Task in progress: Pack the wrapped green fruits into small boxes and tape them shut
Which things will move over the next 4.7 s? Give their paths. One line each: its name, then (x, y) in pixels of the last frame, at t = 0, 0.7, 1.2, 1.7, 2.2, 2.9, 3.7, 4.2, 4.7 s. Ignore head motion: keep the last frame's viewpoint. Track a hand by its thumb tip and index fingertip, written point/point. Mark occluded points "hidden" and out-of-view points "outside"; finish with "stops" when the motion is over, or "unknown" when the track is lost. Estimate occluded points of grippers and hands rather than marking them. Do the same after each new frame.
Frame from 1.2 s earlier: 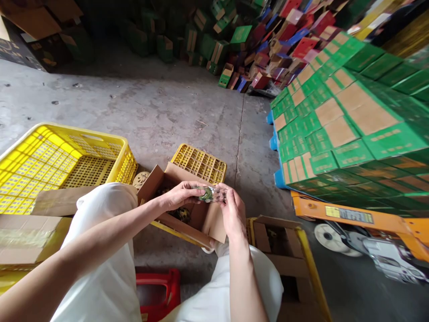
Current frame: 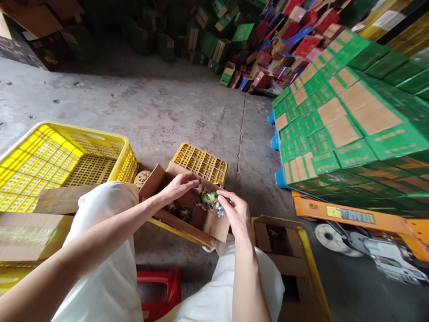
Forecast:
green fruit in dotted wrapper: hidden (192, 203) (203, 196) (210, 194) (205, 193) (210, 192) stops
left hand: (201, 183)/(202, 182) (187, 211)/(189, 211) (198, 183)/(195, 183) (208, 195)/(210, 188) (202, 179)/(198, 187) (204, 179)/(195, 188) (202, 194)/(209, 174) (206, 182)/(203, 186) (203, 177)/(195, 189)
right hand: (218, 195)/(216, 191) (217, 202)/(208, 198) (200, 208)/(207, 184) (216, 190)/(212, 187) (216, 191)/(212, 198) (224, 189)/(219, 196) (226, 189)/(224, 185) (218, 191)/(217, 189) (225, 188)/(220, 188)

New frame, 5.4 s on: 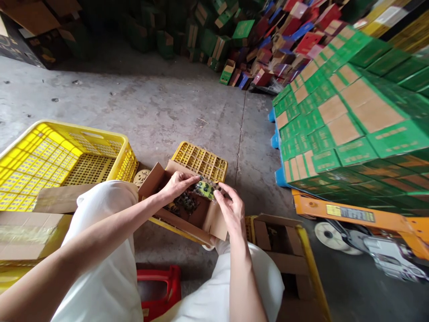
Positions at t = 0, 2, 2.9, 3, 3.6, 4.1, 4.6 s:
yellowish fruit in dotted wrapper: hidden (196, 199) (209, 192) stops
left hand: (203, 176)/(195, 188) (194, 190)/(196, 184) (208, 200)/(212, 193) (206, 198)/(210, 194) (203, 198)/(208, 192) (203, 200)/(208, 191) (205, 196)/(209, 191)
right hand: (214, 191)/(217, 183) (200, 206)/(197, 192) (215, 188)/(210, 192) (216, 188)/(212, 191) (217, 188)/(214, 188) (220, 187)/(217, 187) (222, 189)/(223, 180)

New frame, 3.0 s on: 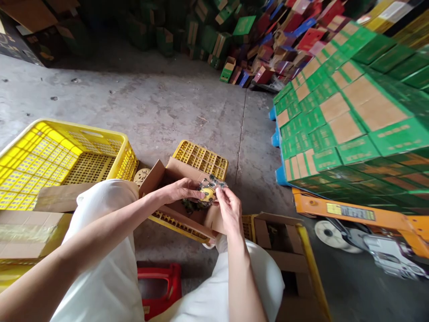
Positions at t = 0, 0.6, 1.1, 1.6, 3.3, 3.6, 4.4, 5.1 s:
yellowish fruit in dotted wrapper: (210, 191) (210, 192) (210, 190) (212, 190) (203, 208) (199, 206) (197, 215) (197, 215)
left hand: (207, 197)/(210, 193) (204, 197)/(208, 191) (203, 199)/(209, 190) (206, 195)/(209, 190) (170, 191)/(173, 192) (173, 193)/(176, 194) (204, 194)/(203, 188) (205, 179)/(202, 188)
right hand: (216, 187)/(212, 190) (218, 187)/(214, 187) (220, 186)/(217, 185) (222, 188)/(224, 179) (205, 197)/(208, 212) (205, 200)/(201, 205) (210, 193)/(210, 193) (211, 192)/(211, 194)

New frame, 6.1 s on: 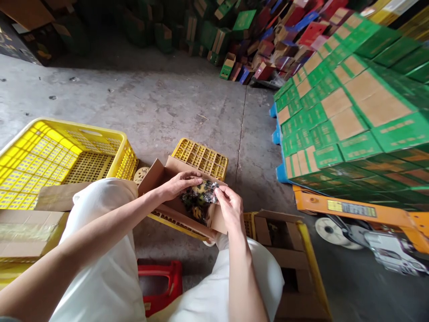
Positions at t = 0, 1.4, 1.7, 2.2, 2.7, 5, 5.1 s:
left hand: (204, 180)/(203, 177) (200, 190)/(205, 178) (206, 192)/(210, 184) (207, 186)/(204, 185) (195, 173)/(195, 172) (158, 176)/(159, 177) (159, 176)/(160, 176)
right hand: (215, 187)/(213, 191) (212, 191)/(215, 185) (204, 192)/(206, 187) (209, 185)/(204, 184) (208, 191)/(208, 184) (181, 207)/(184, 197) (181, 204)/(184, 195)

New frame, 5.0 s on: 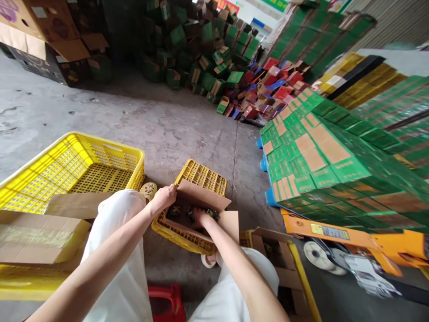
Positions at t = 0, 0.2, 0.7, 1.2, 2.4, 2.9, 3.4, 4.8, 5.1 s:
left hand: (174, 190)/(173, 191) (175, 190)/(174, 190) (176, 189)/(175, 189) (176, 189)/(175, 189) (177, 187)/(177, 188) (176, 187)/(177, 188) (177, 188)/(176, 189) (176, 188)/(177, 184) (186, 185)/(190, 173)
right hand: (189, 220)/(191, 212) (189, 218)/(191, 209) (198, 226)/(192, 208) unknown

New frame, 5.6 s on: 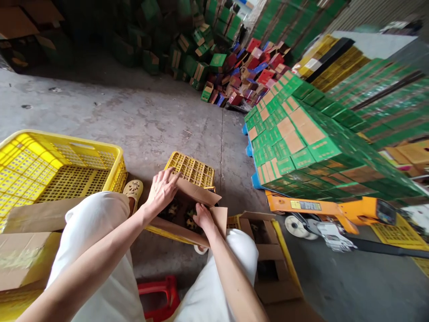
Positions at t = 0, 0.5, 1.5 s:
left hand: (174, 188)/(181, 175) (177, 213)/(183, 214) (172, 221)/(184, 215)
right hand: (196, 216)/(195, 207) (193, 224)/(186, 210) unknown

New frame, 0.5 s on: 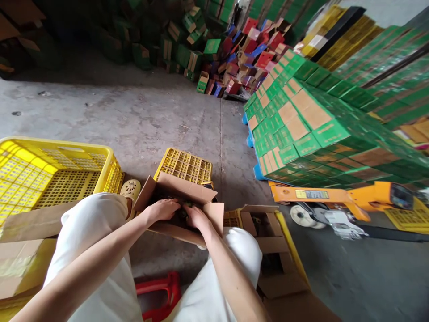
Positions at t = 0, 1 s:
left hand: (171, 212)/(178, 211) (167, 220)/(180, 213)

